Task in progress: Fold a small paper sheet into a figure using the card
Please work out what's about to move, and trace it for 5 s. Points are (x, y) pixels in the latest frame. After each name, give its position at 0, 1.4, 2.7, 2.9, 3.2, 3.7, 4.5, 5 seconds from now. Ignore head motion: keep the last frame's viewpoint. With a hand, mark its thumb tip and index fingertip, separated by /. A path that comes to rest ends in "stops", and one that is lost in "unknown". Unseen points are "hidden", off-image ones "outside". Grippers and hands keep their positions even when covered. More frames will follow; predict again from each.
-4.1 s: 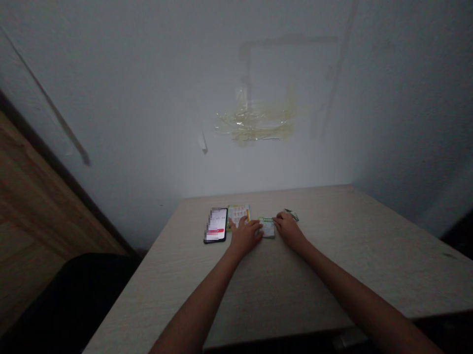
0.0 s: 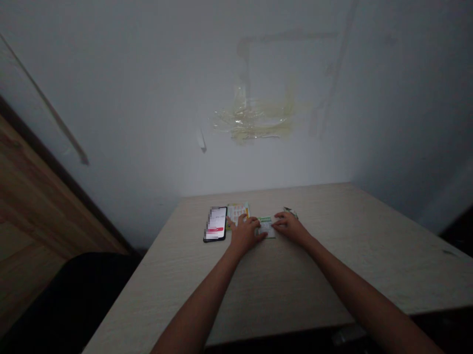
right hand: (275, 226)/(273, 226) (273, 222)/(271, 218) (275, 232)/(272, 222) (275, 234)/(271, 223) (277, 238)/(271, 224) (277, 231)/(275, 231) (274, 222)/(271, 221) (274, 221)/(271, 218)

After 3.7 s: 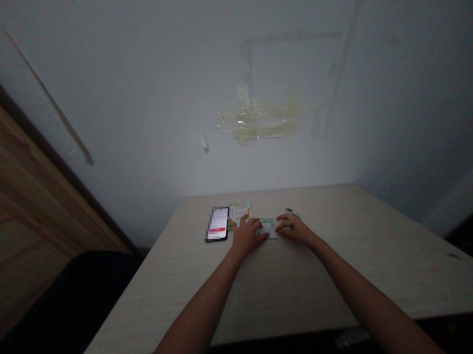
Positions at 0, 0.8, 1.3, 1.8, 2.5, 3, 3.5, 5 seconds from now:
right hand: (279, 231)/(277, 231) (276, 223)/(273, 222) (276, 221)/(272, 219) (275, 223)/(272, 219) (276, 226)/(273, 222) (277, 233)/(273, 224) (279, 238)/(274, 226) (277, 223)/(273, 220)

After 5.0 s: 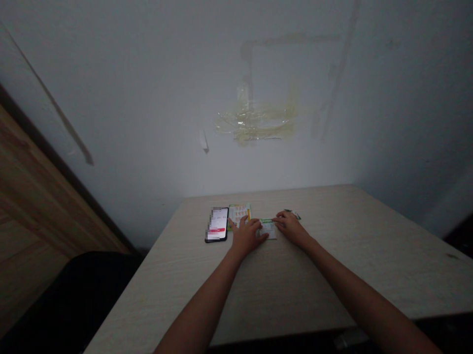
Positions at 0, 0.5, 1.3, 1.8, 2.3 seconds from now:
right hand: (276, 224)/(272, 220) (277, 224)/(271, 217) (275, 228)/(273, 222) (277, 236)/(273, 224) (279, 240)/(274, 224)

